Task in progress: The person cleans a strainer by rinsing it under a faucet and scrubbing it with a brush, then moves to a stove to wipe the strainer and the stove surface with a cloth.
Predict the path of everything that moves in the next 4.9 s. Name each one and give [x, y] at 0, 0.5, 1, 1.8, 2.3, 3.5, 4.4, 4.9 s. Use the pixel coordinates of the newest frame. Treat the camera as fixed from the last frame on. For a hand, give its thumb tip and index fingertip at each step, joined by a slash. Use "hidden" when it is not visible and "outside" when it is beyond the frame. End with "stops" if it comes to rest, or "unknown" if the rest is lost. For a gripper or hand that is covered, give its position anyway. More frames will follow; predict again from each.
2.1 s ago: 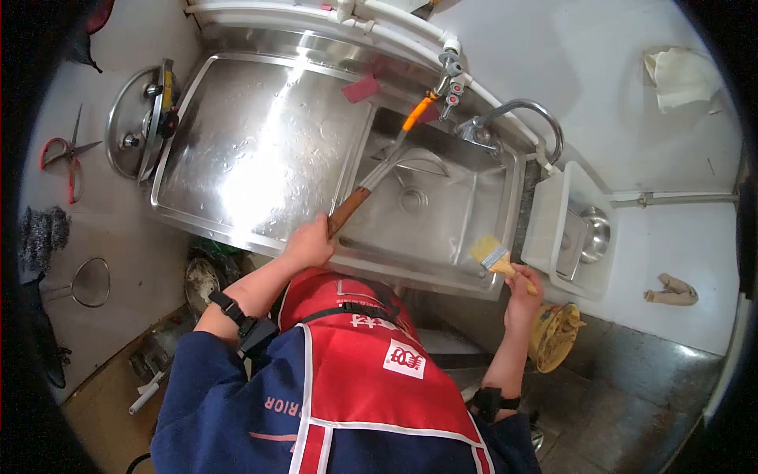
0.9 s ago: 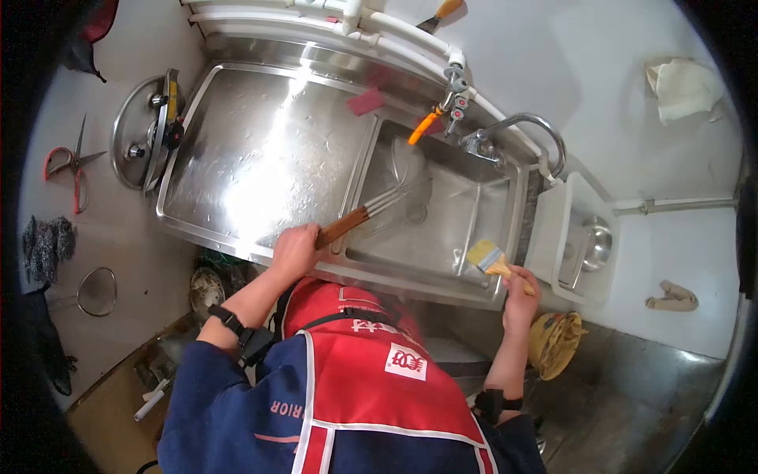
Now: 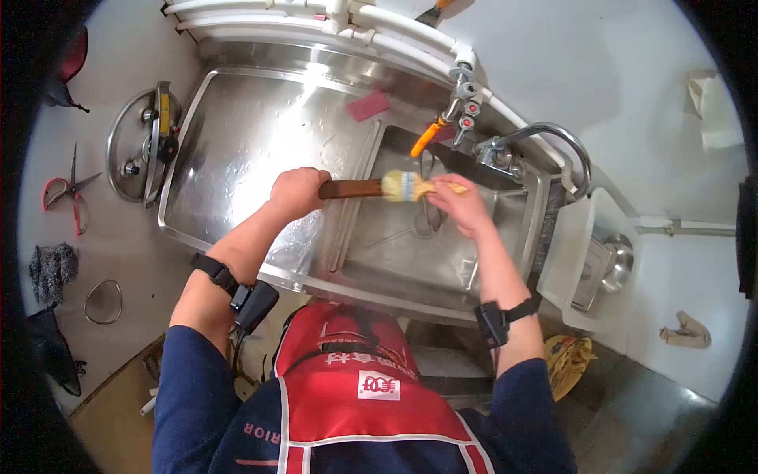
mesh strainer with wooden handle: [391, 188] [402, 181] [395, 177] [396, 175] stops
yellow bristle brush: [417, 186] [446, 187] [421, 167] [415, 175] [438, 183] [440, 187] [465, 86] [465, 86]
left hand: [318, 201]/[323, 189] [312, 188]/[322, 173] [314, 179]/[324, 166] [313, 170]/[323, 161] [319, 159]/[327, 149] [313, 163]/[324, 150] stops
right hand: [439, 183]/[435, 181] [465, 182]/[462, 182] [436, 179]/[433, 171] [426, 188]/[420, 178] [441, 195]/[438, 185] [444, 194]/[442, 188] [452, 84]/[475, 100] [452, 83]/[473, 102]

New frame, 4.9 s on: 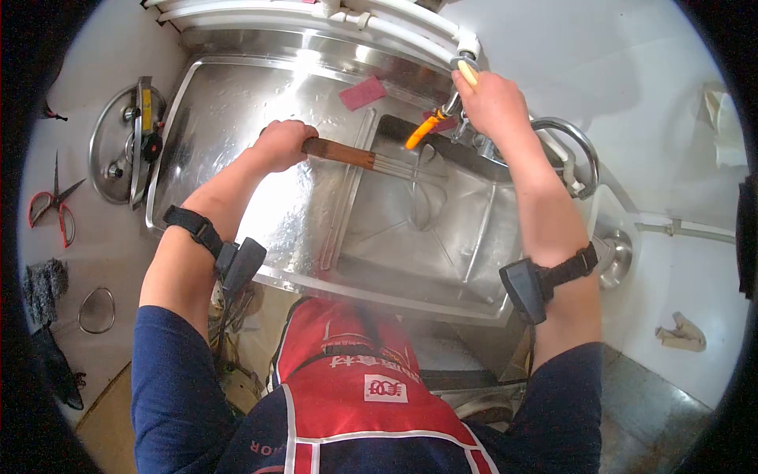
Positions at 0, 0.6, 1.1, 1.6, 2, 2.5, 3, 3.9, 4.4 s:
yellow bristle brush: [469, 76] [468, 74] [469, 74] [470, 74] [470, 74] [472, 73] [450, 193] [472, 142] [450, 174]
left hand: [301, 154]/[313, 139] [300, 153]/[313, 139] [300, 153]/[313, 139] [301, 152]/[312, 138] [301, 152]/[312, 138] [300, 151]/[312, 137] [313, 144]/[324, 130] [308, 159]/[315, 141] [310, 159]/[315, 142]
right hand: [456, 73]/[477, 94] [456, 72]/[477, 96] [456, 71]/[476, 93] [455, 70]/[478, 94] [455, 71]/[480, 92] [457, 72]/[482, 92] [464, 174]/[457, 175] [495, 126]/[491, 135] [476, 167]/[465, 170]

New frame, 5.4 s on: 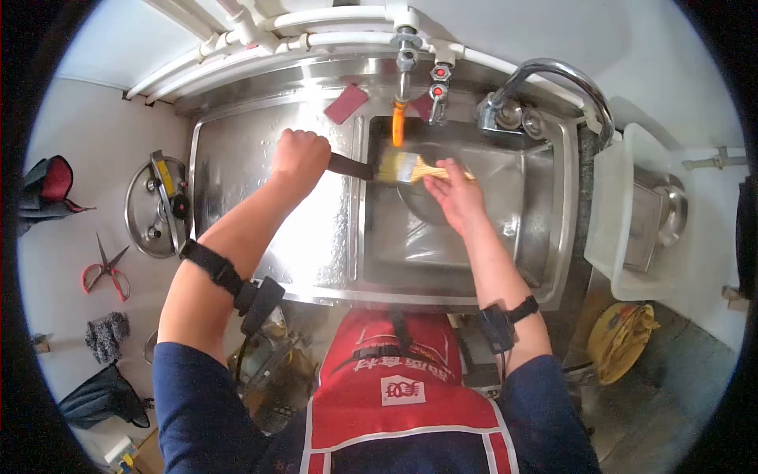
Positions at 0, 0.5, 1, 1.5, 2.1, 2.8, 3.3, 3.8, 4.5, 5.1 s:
mesh strainer with wooden handle: [385, 174] [390, 171] [378, 195] [366, 203] [366, 218] [375, 230] [374, 207] [368, 197] [369, 243] [372, 255]
yellow bristle brush: [416, 169] [422, 175] [421, 174] [444, 196] [452, 173] [417, 177] [403, 191] [431, 204] [519, 189] [530, 278]
left hand: [311, 159]/[310, 160] [289, 156]/[291, 156] [258, 225]/[253, 221] [252, 241]/[247, 231] [250, 255]/[245, 248] [263, 262]/[259, 259] [263, 252]/[260, 247] [259, 242]/[255, 239] [279, 290]/[269, 286] [339, 338]/[333, 343]
right hand: [449, 160]/[440, 164] [446, 168]/[439, 168] [427, 183]/[428, 174] [462, 189]/[457, 192] [457, 181]/[458, 175] [431, 183]/[430, 179] [420, 198]/[418, 193] [451, 188]/[450, 189] [533, 200]/[533, 196] [543, 292]/[542, 286]

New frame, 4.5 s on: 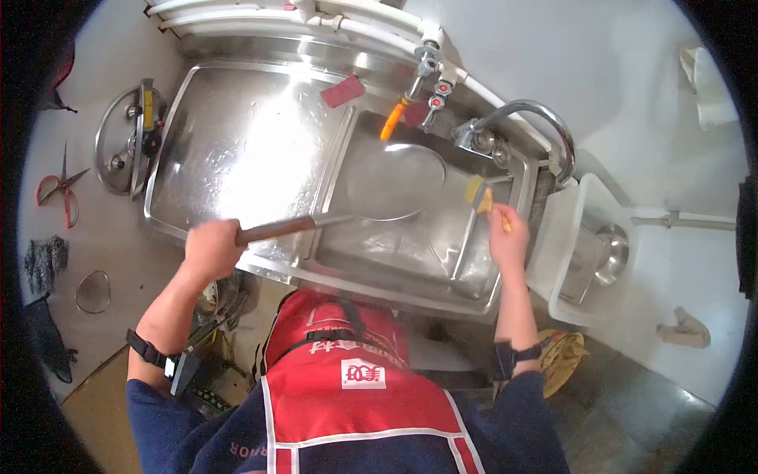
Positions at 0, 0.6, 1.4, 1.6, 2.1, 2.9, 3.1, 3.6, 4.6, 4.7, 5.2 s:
mesh strainer with wooden handle: [341, 218] [343, 229] [320, 222] [316, 252] [297, 269] [306, 255] [304, 249] [257, 234] [219, 204] [217, 207] [226, 205]
yellow bristle brush: [484, 200] [481, 279] [502, 200] [507, 177] [515, 117] [476, 159] [467, 128] [362, 10] outside outside outside
left hand: [242, 245]/[232, 240] [291, 307]/[283, 312] [263, 316]/[253, 323] [243, 349]/[236, 346] [244, 382]/[240, 379] [244, 369]/[240, 366] [237, 361]/[234, 358] [216, 362]/[214, 360] [192, 338]/[191, 338] [190, 338]/[187, 338] [196, 339]/[193, 338]
right hand: [495, 211]/[495, 209] [492, 292]/[491, 287] [473, 305]/[474, 295] [465, 236]/[467, 222] [428, 73]/[435, 62] [502, 124]/[489, 114] [496, 86]/[479, 73] outside outside outside outside

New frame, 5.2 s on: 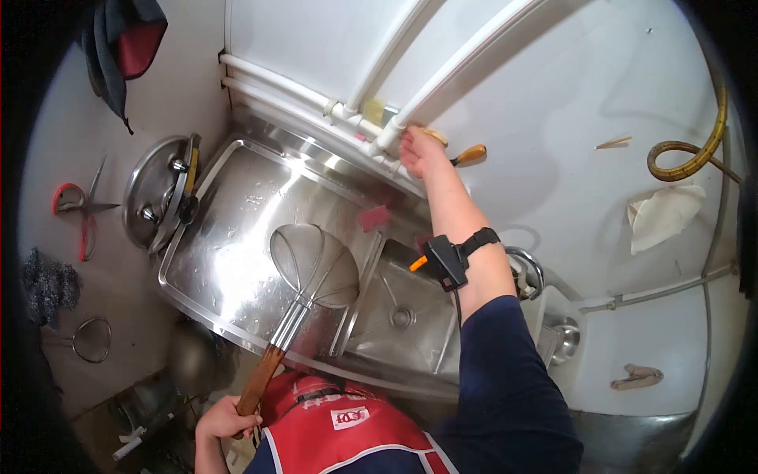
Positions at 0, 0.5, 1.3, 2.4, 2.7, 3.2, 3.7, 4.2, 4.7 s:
mesh strainer with wooden handle: [297, 309] [297, 314] [386, 339] [496, 354] [468, 374] [458, 345] [535, 291] [534, 386] [437, 388]
left hand: [261, 423]/[255, 422] [263, 425]/[258, 425] [292, 421]/[287, 414] [419, 391]/[410, 387] [390, 392]/[376, 392] [372, 366]/[366, 349] [444, 365]/[432, 349] [433, 425]/[416, 420] [358, 401]/[343, 398]
right hand: [407, 122]/[402, 134] [414, 135]/[406, 153] [382, 425]/[383, 425] outside outside outside outside outside outside

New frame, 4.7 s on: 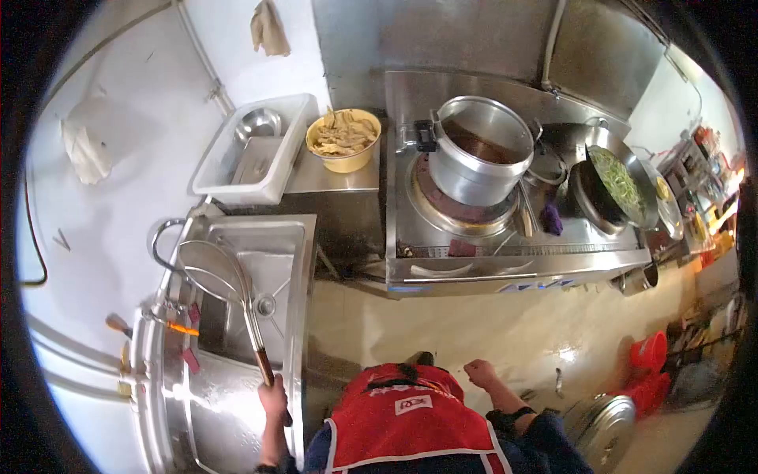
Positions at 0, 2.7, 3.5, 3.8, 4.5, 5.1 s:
mesh strainer with wooden handle: [245, 303] [243, 309] [209, 285] [113, 305] [215, 275] [257, 260]
left hand: [273, 370]/[277, 381] [277, 371]/[281, 380] [250, 349]/[256, 363] [199, 330]/[208, 342] [250, 363]/[238, 360] [292, 365]/[281, 357]
right hand: [464, 367]/[467, 369] [469, 370]/[472, 374] [468, 366]/[471, 369] [472, 364]/[471, 367] [474, 376]/[478, 372] [308, 366]/[307, 349]

